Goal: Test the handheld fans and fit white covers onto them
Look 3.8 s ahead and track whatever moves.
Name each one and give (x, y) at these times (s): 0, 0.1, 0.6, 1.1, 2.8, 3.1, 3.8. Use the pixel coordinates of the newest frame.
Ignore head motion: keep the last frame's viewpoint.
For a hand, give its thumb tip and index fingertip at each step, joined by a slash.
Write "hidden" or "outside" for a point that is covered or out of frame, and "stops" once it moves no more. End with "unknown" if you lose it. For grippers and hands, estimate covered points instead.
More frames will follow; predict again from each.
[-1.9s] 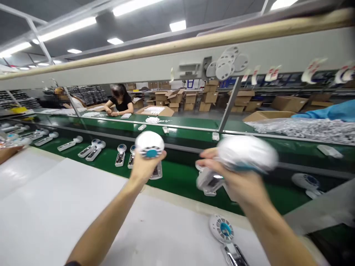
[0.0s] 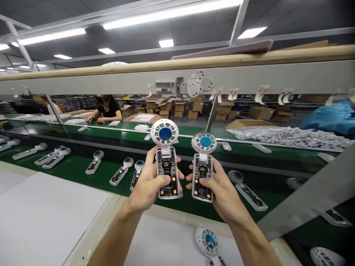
white handheld fan with blue hub: (167, 159) (171, 161) (173, 161) (171, 160) hidden (138, 170) (145, 176)
white handheld fan with blue hub: (204, 167) (204, 166) (200, 166) (201, 166) hidden (249, 180) (193, 190)
white handheld fan with blue hub: hidden hidden hidden hidden hidden (119, 177) (116, 167)
left hand: (173, 177)/(165, 150) (178, 177)/(169, 151) (178, 177)/(170, 151) (179, 181)/(169, 150) unknown

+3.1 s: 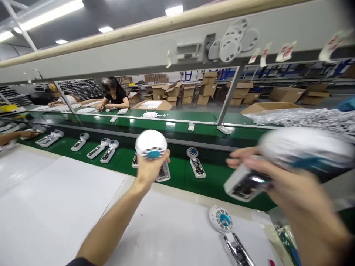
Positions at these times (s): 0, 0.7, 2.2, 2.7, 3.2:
white handheld fan with blue hub: (154, 153) (157, 161) stops
white handheld fan with blue hub: (283, 164) (208, 174) (218, 162) stops
white handheld fan with blue hub: (136, 160) (129, 152) (195, 143) (197, 143) (198, 144)
white handheld fan with blue hub: (195, 163) (195, 163) (236, 149) (230, 147) (231, 148)
left hand: (168, 150)/(164, 153) (143, 153)/(139, 149) (204, 160)/(191, 131) (204, 159)/(191, 132) (206, 162)/(192, 133)
right hand: (229, 157)/(228, 157) (192, 161)/(194, 156) (232, 160)/(234, 137) (224, 158)/(230, 134) (224, 161)/(233, 134)

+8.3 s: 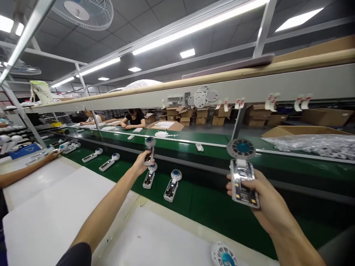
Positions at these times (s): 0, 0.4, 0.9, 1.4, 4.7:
white handheld fan with blue hub: (243, 173) (224, 173) (211, 169) (209, 170) (206, 191)
white handheld fan with blue hub: (149, 151) (181, 158) (184, 161) (184, 162) (170, 175)
left hand: (154, 151)/(156, 153) (186, 168)/(180, 152) (190, 174)/(183, 153) (192, 175)/(184, 154) (178, 180)/(172, 167)
right hand: (238, 178)/(236, 168) (218, 181)/(223, 162) (211, 183)/(217, 163) (212, 185)/(217, 163) (207, 190)/(206, 194)

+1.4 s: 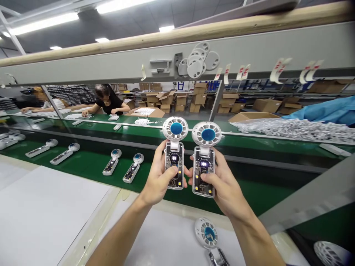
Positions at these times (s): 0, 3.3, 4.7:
white handheld fan with blue hub: (205, 159) (191, 175) (165, 172)
white handheld fan with blue hub: (175, 152) (156, 166) (92, 157)
left hand: (179, 164)/(169, 141) (162, 168)/(155, 155) (172, 181)/(174, 176)
right hand: (200, 171)/(203, 147) (190, 173)/(188, 176) (228, 172)/(238, 169)

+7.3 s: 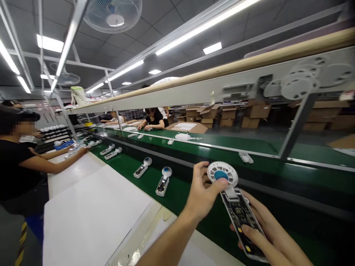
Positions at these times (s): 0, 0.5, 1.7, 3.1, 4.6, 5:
white handheld fan with blue hub: (236, 207) (255, 207) (246, 206) (202, 189) (172, 178) (172, 178)
white handheld fan with blue hub: hidden hidden hidden hidden (211, 187) (200, 173)
left hand: (227, 179)/(210, 164) (246, 192)/(248, 192) (255, 200)/(253, 201) (221, 189)/(207, 182) (219, 183)/(213, 183) (209, 178)/(203, 166)

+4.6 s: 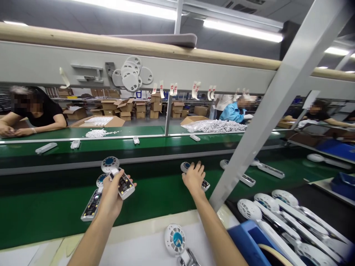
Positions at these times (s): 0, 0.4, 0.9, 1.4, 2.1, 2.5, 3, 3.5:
white handheld fan with blue hub: (118, 177) (100, 171) (111, 168) (122, 169) (122, 170) (121, 169) (123, 171) (124, 172)
white handheld fan with blue hub: (194, 176) (184, 178) (168, 160) (160, 162) (155, 166) (156, 165) (158, 165) (160, 164)
left hand: (124, 170)/(120, 172) (109, 171)/(104, 162) (124, 173)/(116, 160) (131, 179)/(122, 157) (130, 181)/(123, 158) (131, 181)/(124, 159) (130, 181)/(127, 161) (133, 182)/(129, 162)
right hand: (184, 172)/(190, 163) (183, 177)/(186, 177) (167, 166)/(165, 163) (158, 170)/(163, 151) (154, 175)/(160, 150) (156, 179)/(162, 150) (157, 175)/(163, 150) (159, 174)/(164, 149)

